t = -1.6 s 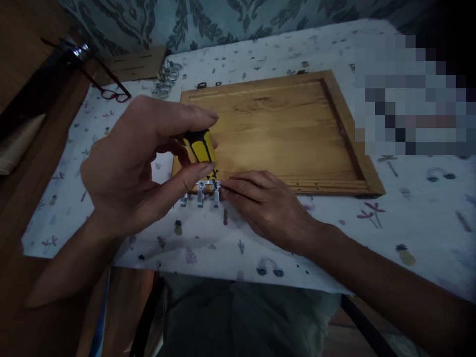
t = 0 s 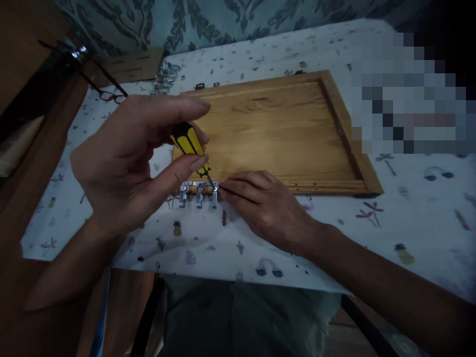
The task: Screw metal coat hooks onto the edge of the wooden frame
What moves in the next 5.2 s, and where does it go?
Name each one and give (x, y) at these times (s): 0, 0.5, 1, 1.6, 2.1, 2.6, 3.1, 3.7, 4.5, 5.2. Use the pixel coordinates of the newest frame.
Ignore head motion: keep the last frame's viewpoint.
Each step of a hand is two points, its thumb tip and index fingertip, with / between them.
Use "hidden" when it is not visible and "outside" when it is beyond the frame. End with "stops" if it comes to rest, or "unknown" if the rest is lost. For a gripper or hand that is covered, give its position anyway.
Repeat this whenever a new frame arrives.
yellow and black screwdriver: (193, 149) (189, 147) (192, 150) (193, 145) (190, 142) (188, 144) (194, 152) (194, 155) (194, 162) (187, 156)
left hand: (206, 170)/(224, 105) (202, 159)/(199, 103) (208, 166)/(208, 119) (200, 153)/(225, 99) (199, 155)/(199, 98) (196, 154)/(191, 101) (213, 174)/(209, 114) (212, 171)/(204, 130) (211, 182)/(236, 127) (203, 172)/(217, 113)

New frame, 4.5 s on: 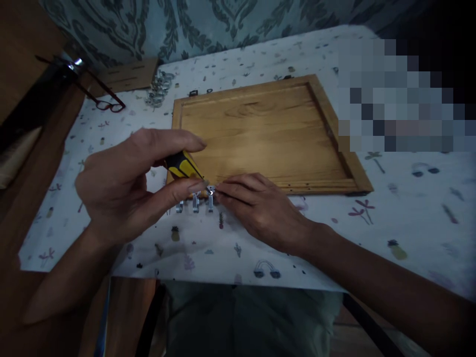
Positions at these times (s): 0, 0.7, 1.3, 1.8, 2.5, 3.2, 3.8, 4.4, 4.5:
yellow and black screwdriver: (186, 170) (180, 164) (177, 164) (182, 168) (183, 168) (184, 164) stops
left hand: (204, 188)/(222, 137) (197, 178)/(205, 124) (192, 175)/(186, 138) (200, 184)/(208, 135) (201, 179)/(210, 131) (193, 170)/(196, 126) (195, 175)/(190, 132) (193, 178)/(202, 126) (191, 178)/(205, 126)

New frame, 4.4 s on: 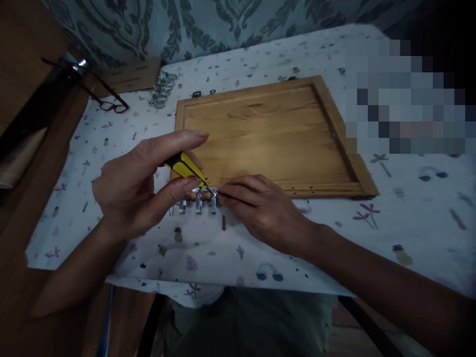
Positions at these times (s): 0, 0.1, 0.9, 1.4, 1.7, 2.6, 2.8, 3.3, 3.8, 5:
yellow and black screwdriver: (189, 169) (190, 169) (168, 155) (173, 158) (178, 161) (186, 167) (182, 162) (182, 159) (184, 161) (189, 160)
left hand: (197, 181)/(208, 132) (195, 181)/(211, 132) (178, 160)/(174, 116) (181, 164)/(176, 117) (190, 164)/(197, 126) (202, 172)/(209, 127) (194, 168)/(211, 117) (197, 172)/(205, 118) (203, 176)/(208, 122) (200, 173)/(202, 120)

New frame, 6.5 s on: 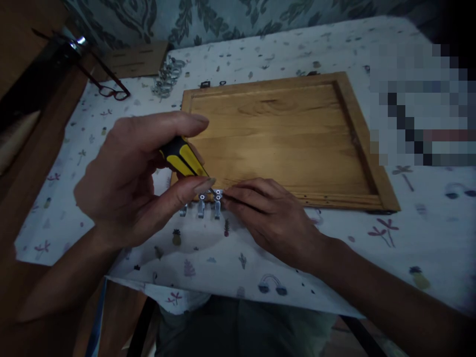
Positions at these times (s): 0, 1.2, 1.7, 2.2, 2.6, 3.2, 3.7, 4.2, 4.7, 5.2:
yellow and black screwdriver: (189, 164) (202, 172) (195, 165) (180, 160) (189, 165) (191, 166) (192, 169) (191, 162) (182, 163) hidden
left hand: (208, 178)/(206, 114) (218, 194)/(234, 139) (209, 181)/(231, 115) (195, 172)/(196, 114) (209, 178)/(206, 129) (207, 182)/(222, 130) (216, 186)/(220, 132) (202, 176)/(220, 120) (194, 175)/(209, 113) unknown

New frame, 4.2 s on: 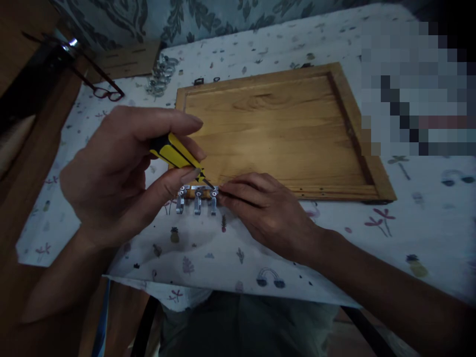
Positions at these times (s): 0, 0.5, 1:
yellow and black screwdriver: (181, 158) (170, 158) hidden
left hand: (194, 172)/(206, 114) (185, 171)/(191, 106) unknown

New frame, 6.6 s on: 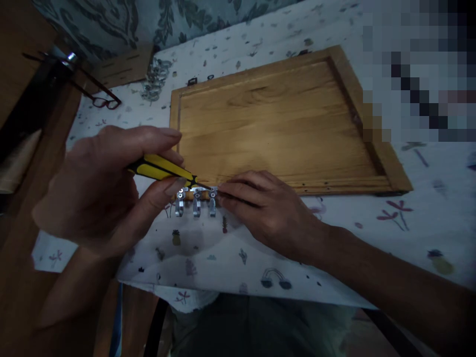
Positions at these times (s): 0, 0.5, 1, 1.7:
left hand: (169, 167)/(164, 111) (178, 185)/(179, 141) (182, 180)/(188, 135) (189, 182)/(177, 132)

